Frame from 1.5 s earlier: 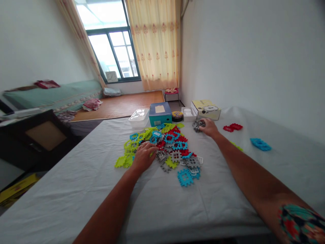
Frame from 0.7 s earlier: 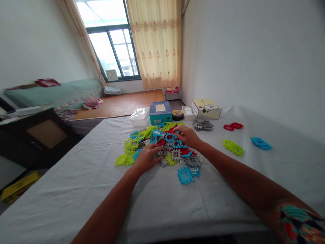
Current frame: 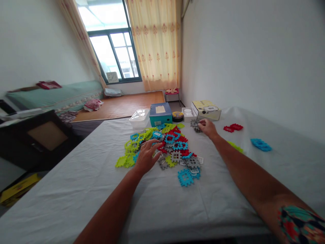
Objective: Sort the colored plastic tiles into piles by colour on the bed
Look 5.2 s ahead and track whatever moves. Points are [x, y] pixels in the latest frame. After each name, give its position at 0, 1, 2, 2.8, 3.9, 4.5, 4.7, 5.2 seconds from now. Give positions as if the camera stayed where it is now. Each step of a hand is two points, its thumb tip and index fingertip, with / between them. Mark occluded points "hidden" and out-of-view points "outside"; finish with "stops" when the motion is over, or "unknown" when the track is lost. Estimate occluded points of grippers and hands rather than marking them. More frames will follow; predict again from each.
grey lattice tile: [176, 156] [176, 156] [176, 156] [176, 156] [197, 125] hidden hidden hidden
left hand: [160, 152]/[162, 145] [159, 152]/[162, 145] [158, 150]/[162, 145] [157, 150]/[161, 148] [158, 152]/[162, 151] [168, 163]/[171, 153] [163, 160]/[166, 149] [157, 154]/[157, 147]
right hand: [197, 125]/[198, 123] [171, 147]/[169, 147] [200, 121]/[199, 121] [191, 166]/[191, 157] [197, 123]/[198, 121] [178, 138]/[176, 136] [176, 146]/[173, 145] [166, 166]/[160, 157]

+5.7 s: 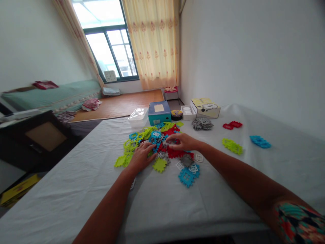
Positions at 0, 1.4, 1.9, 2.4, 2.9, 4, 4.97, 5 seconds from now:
blue square frame tile: hidden hidden hidden [176, 136] [207, 126] hidden hidden hidden
right hand: [171, 147]/[168, 142] [187, 138]/[182, 133] [194, 122]/[193, 119] [178, 139]/[175, 134] [212, 126]/[211, 124] [188, 149]/[186, 144] [240, 128]/[239, 125] [230, 129]/[228, 126]

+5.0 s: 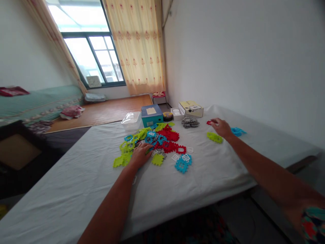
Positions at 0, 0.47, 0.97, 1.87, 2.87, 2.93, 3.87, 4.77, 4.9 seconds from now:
blue plastic tile: [164, 142] [162, 140] [177, 133] hidden hidden hidden hidden hidden hidden
red frame tile: hidden hidden hidden hidden hidden hidden hidden [176, 141] [191, 127]
right hand: [211, 124]/[210, 122] [160, 147]/[161, 134] [175, 137]/[175, 130] unknown

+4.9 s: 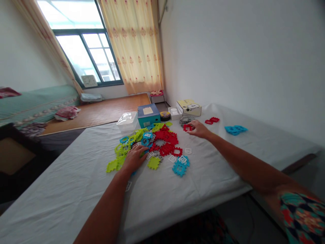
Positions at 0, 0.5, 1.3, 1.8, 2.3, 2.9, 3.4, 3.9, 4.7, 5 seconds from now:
red frame tile: [188, 127] [206, 123] hidden hidden hidden hidden hidden hidden hidden hidden
red plastic tile: hidden hidden [176, 137] [177, 137] [210, 127] [210, 125] [210, 125] hidden hidden hidden
red square frame tile: [177, 152] [177, 152] [177, 152] [177, 152] [177, 152] [177, 151] [189, 133] [209, 119] hidden hidden
right hand: [188, 133]/[187, 127] [202, 122]/[204, 120] [192, 124]/[189, 125] [178, 143]/[177, 137] [209, 128]/[211, 127] [178, 148]/[178, 144] [189, 138]/[187, 134] [205, 117]/[206, 116] [171, 157]/[165, 148] [176, 152]/[168, 147]

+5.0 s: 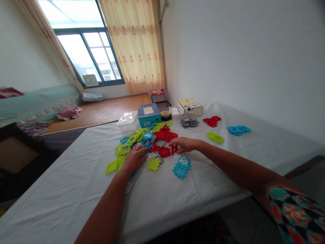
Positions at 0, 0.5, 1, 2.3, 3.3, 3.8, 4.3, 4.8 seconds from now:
red plastic tile: [173, 148] [183, 133] [208, 119] hidden hidden hidden hidden hidden
red plastic tile: hidden [165, 152] [165, 152] [165, 152] [211, 121] hidden hidden hidden
blue toothed square tile: [180, 170] [180, 170] [180, 170] [180, 170] [180, 170] [180, 169] [213, 127] [234, 130]
right hand: [177, 153]/[169, 148] [184, 137]/[181, 135] [196, 123]/[195, 121] [193, 125]/[191, 123] [206, 120]/[209, 116] [186, 178]/[173, 167] [209, 131]/[210, 127] [223, 132]/[223, 128]

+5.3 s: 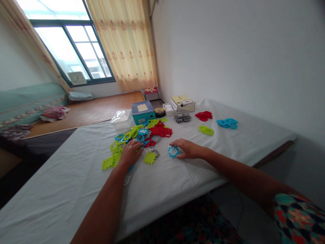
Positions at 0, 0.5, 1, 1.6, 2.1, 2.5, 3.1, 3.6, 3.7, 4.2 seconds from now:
blue pentagon tile: [174, 151] [189, 132] [229, 126] hidden hidden hidden hidden hidden hidden hidden
red plastic tile: hidden hidden hidden hidden [162, 133] [170, 126] [202, 114] hidden hidden hidden
red plastic tile: hidden hidden hidden hidden hidden hidden hidden [166, 129] [167, 129] [205, 112]
small white square insert: [183, 144] [183, 144] [183, 144] [177, 144] [161, 147] hidden hidden hidden hidden hidden
right hand: [177, 156]/[168, 146] [191, 135]/[188, 126] [225, 128]/[227, 122] [177, 148]/[173, 144] [162, 139]/[161, 130] [171, 128]/[169, 123] [200, 111]/[202, 107] [166, 134]/[165, 130] [167, 132]/[167, 129] [201, 112]/[205, 111]

